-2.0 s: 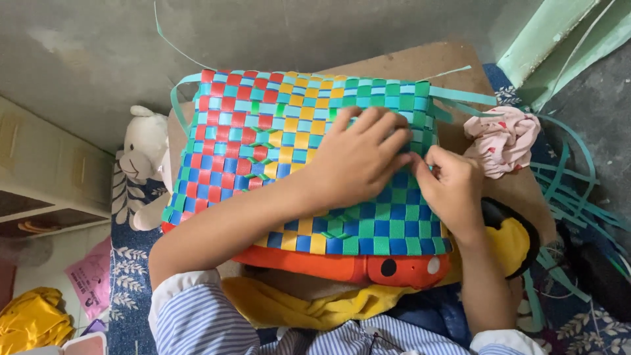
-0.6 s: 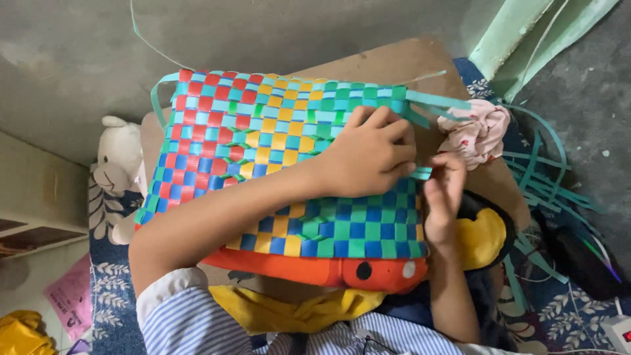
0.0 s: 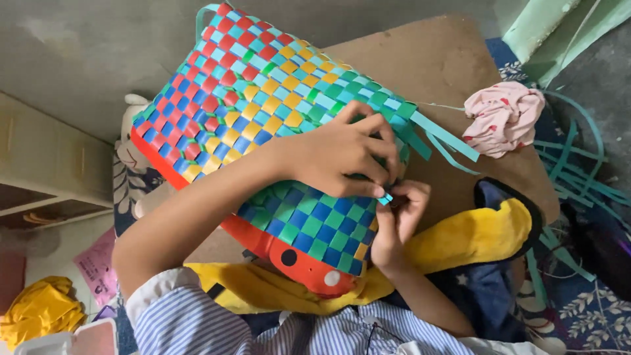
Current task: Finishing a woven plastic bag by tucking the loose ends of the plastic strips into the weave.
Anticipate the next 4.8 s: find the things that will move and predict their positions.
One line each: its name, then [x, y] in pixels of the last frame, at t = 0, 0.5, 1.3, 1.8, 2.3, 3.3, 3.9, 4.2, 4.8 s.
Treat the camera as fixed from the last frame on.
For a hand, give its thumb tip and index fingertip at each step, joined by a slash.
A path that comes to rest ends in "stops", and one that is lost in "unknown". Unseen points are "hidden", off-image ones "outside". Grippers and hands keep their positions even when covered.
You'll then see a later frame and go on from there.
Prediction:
multicolored woven plastic bag: [276, 146] [275, 148] [274, 149] [273, 149] [271, 147] [271, 148] [272, 142] [270, 140] [263, 140]
left hand: [390, 192]/[363, 184] [389, 195]/[352, 190] [385, 194]/[362, 189] [383, 195]/[359, 187] [379, 186]/[356, 184] [366, 188]/[360, 183] [354, 193]/[346, 187] [347, 189]/[333, 186] [332, 191]/[325, 183]
right hand: [376, 198]/[392, 193] [379, 201]/[389, 199] [376, 201]/[384, 200] [374, 205]/[386, 203] [374, 207]/[385, 203] [430, 168]/[440, 149] [429, 169]/[437, 149] [428, 171]/[436, 152] [425, 183]/[428, 168]

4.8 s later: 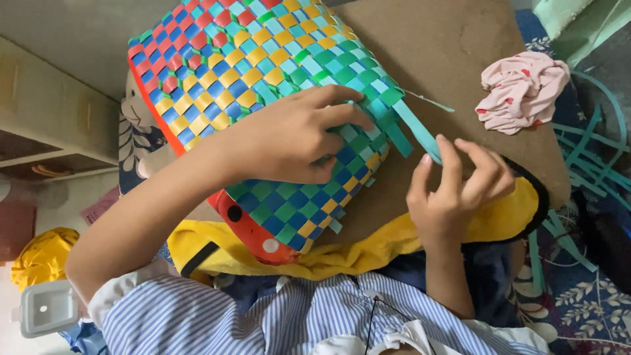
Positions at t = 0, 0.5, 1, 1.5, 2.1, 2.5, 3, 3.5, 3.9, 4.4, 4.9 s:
multicolored woven plastic bag: [261, 95] [254, 85] [256, 77] [256, 70] [261, 69] [262, 69] [262, 69] [260, 69] [260, 71] [256, 73] [253, 74]
left hand: [331, 156]/[325, 147] [311, 146]/[301, 150] [299, 142]/[287, 153] [294, 134]/[299, 141] [296, 131]/[291, 144] [293, 133]/[281, 151] [290, 134]/[287, 149] [287, 137]/[289, 152] [294, 141]/[305, 134] [277, 153]/[278, 142] [283, 154]/[267, 151]
right hand: [434, 156]/[439, 138] [432, 157]/[427, 148] [428, 160]/[423, 152] [427, 159]/[415, 150] [422, 165]/[410, 154] [422, 167]/[408, 157] [418, 169]/[405, 158] [417, 171]/[404, 159] [415, 169]/[402, 157] [411, 173]/[402, 162] [409, 175]/[401, 166]

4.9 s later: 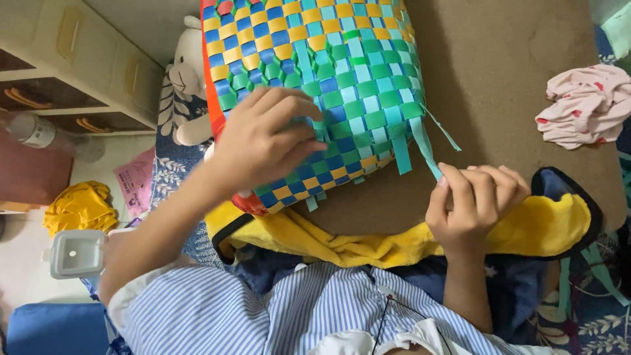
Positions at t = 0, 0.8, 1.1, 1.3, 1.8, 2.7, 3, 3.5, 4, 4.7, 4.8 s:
left hand: [324, 141]/[309, 136] [323, 144]/[316, 142] [323, 145]/[309, 135] [331, 147]/[311, 128] [331, 148]/[320, 133] [325, 149]/[319, 119] [324, 149]/[318, 112] [319, 147]/[310, 122] [335, 143]/[319, 119] [338, 131]/[332, 131] [338, 134]/[329, 131]

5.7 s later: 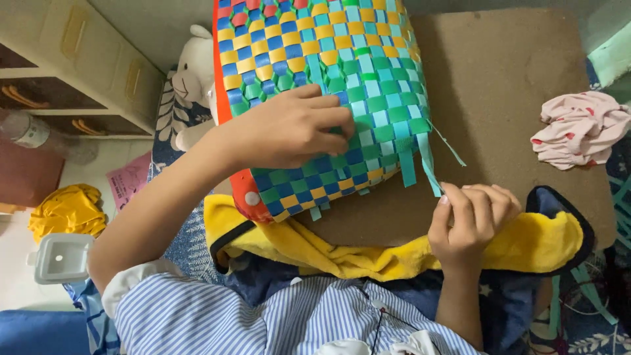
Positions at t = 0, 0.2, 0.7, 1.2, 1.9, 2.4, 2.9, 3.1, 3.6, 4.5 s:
multicolored woven plastic bag: [317, 71] [317, 71] [318, 68] [306, 82] [298, 86] stops
left hand: [324, 144]/[336, 143] [315, 148]/[334, 147] [331, 147]/[348, 137] [326, 172]/[370, 97] [354, 159]/[372, 80] [354, 160]/[372, 78] [356, 159]/[373, 79] stops
right hand: [446, 198]/[443, 187] [446, 198]/[442, 188] [440, 207]/[443, 198] [333, 205]/[353, 165] [357, 150]/[363, 148] [366, 141]/[368, 141] [362, 145]/[365, 148] [360, 147]/[378, 131] [372, 147]/[375, 134] [360, 167]/[372, 182]

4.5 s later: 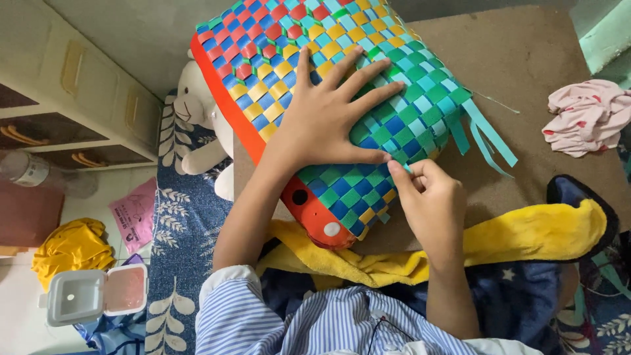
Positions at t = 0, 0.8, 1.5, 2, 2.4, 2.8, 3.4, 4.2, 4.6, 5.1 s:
multicolored woven plastic bag: [327, 99] [329, 99] [335, 100] [344, 103] [340, 103] [345, 102] [357, 88] [365, 113] [371, 114] [372, 116]
left hand: [393, 162]/[402, 83] [392, 167]/[405, 88] [393, 166]/[410, 87] [417, 190]/[413, 170] [427, 200]/[412, 187] [414, 195]/[406, 191] [397, 174]/[396, 169] [388, 159]/[399, 158] [372, 170]/[377, 169] [370, 150]/[377, 150]
right hand: [393, 170]/[405, 184] [409, 181]/[405, 197] [421, 208]/[420, 225] [433, 203]/[427, 214] [436, 212]/[436, 219] [512, 186]/[527, 176] [481, 155]/[485, 146] [478, 158]/[479, 150] [480, 162]/[480, 154] [481, 165]/[480, 156]

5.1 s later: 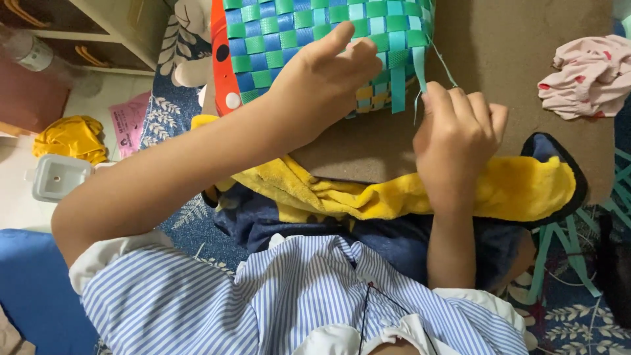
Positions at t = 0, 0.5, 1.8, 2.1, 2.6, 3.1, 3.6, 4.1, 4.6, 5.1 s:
multicolored woven plastic bag: [320, 22] [325, 2] outside outside [316, 4] [318, 3] [317, 4] [321, 6] [324, 5] [322, 1]
left hand: [320, 68]/[330, 71] [323, 82]/[336, 67] [305, 99]/[314, 98] [311, 105]/[312, 102] [319, 113]/[313, 114] [316, 99]/[311, 103] [313, 100]/[309, 101] [313, 102]/[311, 102] [323, 103]/[314, 101] [333, 104]/[318, 102]
right hand: [430, 97]/[429, 85] [429, 99]/[428, 92] [418, 102]/[422, 98] [420, 103]/[424, 100] [418, 104]/[422, 101] [418, 103]/[421, 101] [419, 105]/[421, 101] [427, 110]/[427, 101] stops

